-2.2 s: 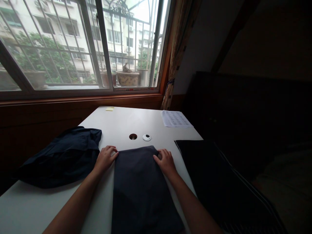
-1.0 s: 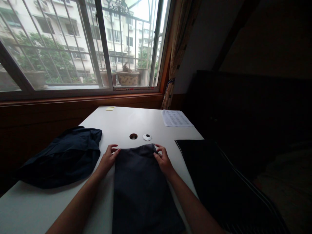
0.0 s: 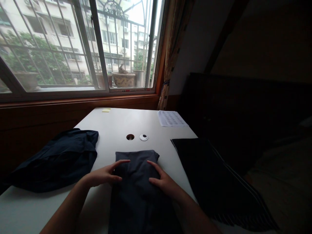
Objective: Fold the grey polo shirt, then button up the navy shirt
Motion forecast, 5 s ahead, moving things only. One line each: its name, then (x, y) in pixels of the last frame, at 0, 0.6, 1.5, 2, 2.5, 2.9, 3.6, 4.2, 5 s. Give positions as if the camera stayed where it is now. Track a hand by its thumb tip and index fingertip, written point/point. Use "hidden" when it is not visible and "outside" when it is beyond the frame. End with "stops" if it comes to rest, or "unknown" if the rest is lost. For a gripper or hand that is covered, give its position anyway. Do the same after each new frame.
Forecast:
folded grey polo shirt: (139, 187) (192, 177) (213, 167) (214, 170) (213, 170) (211, 171) (207, 170) (210, 170) (210, 168)
left hand: (121, 180)/(130, 161) (166, 171)/(168, 149) (199, 170)/(184, 154) (205, 185)/(198, 170) (207, 204)/(212, 198) (181, 148)/(180, 147) unknown
right hand: (150, 179)/(149, 161) (203, 167)/(198, 152) (223, 164)/(219, 156) (232, 173)/(225, 165) (243, 180)/(229, 166) (206, 142)/(202, 137) (208, 138)/(205, 136) (201, 143)/(196, 137) (200, 143)/(198, 138)

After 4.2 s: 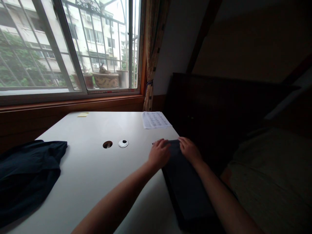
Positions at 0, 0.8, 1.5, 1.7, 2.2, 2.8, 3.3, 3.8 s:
navy button-up shirt: (27, 179) (27, 179) (27, 179) (27, 179) (27, 179) (13, 187) (19, 184) (70, 172)
left hand: (170, 152)/(171, 146) (203, 225)/(202, 196) outside/(186, 224) outside/(178, 225) (86, 181)/(92, 165) outside outside (49, 187)/(49, 187)
right hand: (181, 145)/(176, 139) (180, 144)/(179, 138) (210, 185)/(206, 169) (209, 180)/(208, 165) (177, 190)/(179, 173) (145, 200)/(138, 187) (117, 216)/(109, 202) (121, 211)/(111, 202)

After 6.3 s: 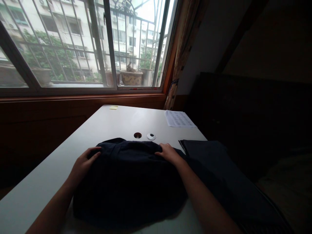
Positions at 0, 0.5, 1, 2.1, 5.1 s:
navy button-up shirt: (131, 183) (132, 154) (132, 195) (137, 174) (133, 184)
left hand: (101, 153)/(101, 149) (67, 142)/(64, 139) unknown
right hand: (156, 153)/(157, 147) (179, 144)/(176, 136) (173, 171)/(172, 175) (182, 137)/(177, 137) (199, 198)/(185, 178)

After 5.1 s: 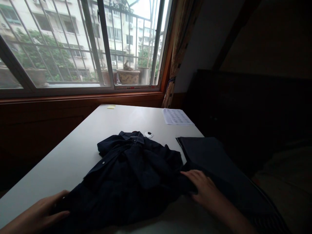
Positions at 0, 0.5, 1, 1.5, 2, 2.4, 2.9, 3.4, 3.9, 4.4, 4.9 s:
navy button-up shirt: (131, 182) (128, 177) (134, 185) (134, 183) (136, 178) (135, 172) (133, 171) (132, 171) (133, 169) (134, 166) (136, 161)
right hand: (194, 193)/(182, 174) (201, 159)/(199, 158) (173, 199)/(170, 203) (155, 142)/(155, 143) (145, 135)/(144, 136) (146, 137)/(145, 138) (146, 139)/(145, 137) (144, 140)/(144, 140) (141, 141)/(140, 141) (138, 142)/(137, 142) (138, 142)/(136, 142)

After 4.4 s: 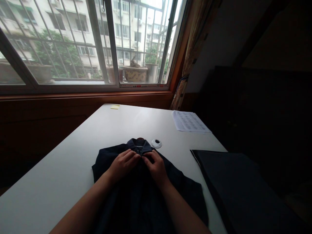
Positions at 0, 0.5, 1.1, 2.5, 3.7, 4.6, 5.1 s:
navy button-up shirt: (136, 192) (140, 184) (139, 186) (138, 189) stops
left hand: (138, 160)/(140, 159) (138, 161)/(142, 159) (139, 159)/(140, 156) (137, 156)/(138, 155) (137, 156)/(138, 156) (136, 155)/(138, 155) (134, 152)/(136, 153)
right hand: (144, 157)/(142, 157) (143, 157)/(141, 156) (143, 158)/(141, 157) (145, 156)/(148, 152) (142, 157)/(140, 159) (140, 160)/(138, 157) (142, 158)/(142, 154)

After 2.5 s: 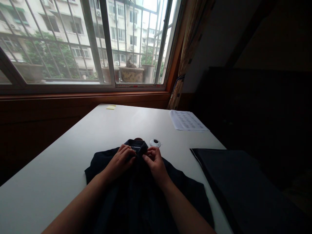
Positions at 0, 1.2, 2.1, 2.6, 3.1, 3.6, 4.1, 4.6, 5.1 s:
right hand: (144, 156)/(147, 152) (141, 158)/(139, 160) (138, 162)/(136, 158) (140, 159)/(140, 154) (142, 157)/(140, 155) (143, 155)/(141, 152) stops

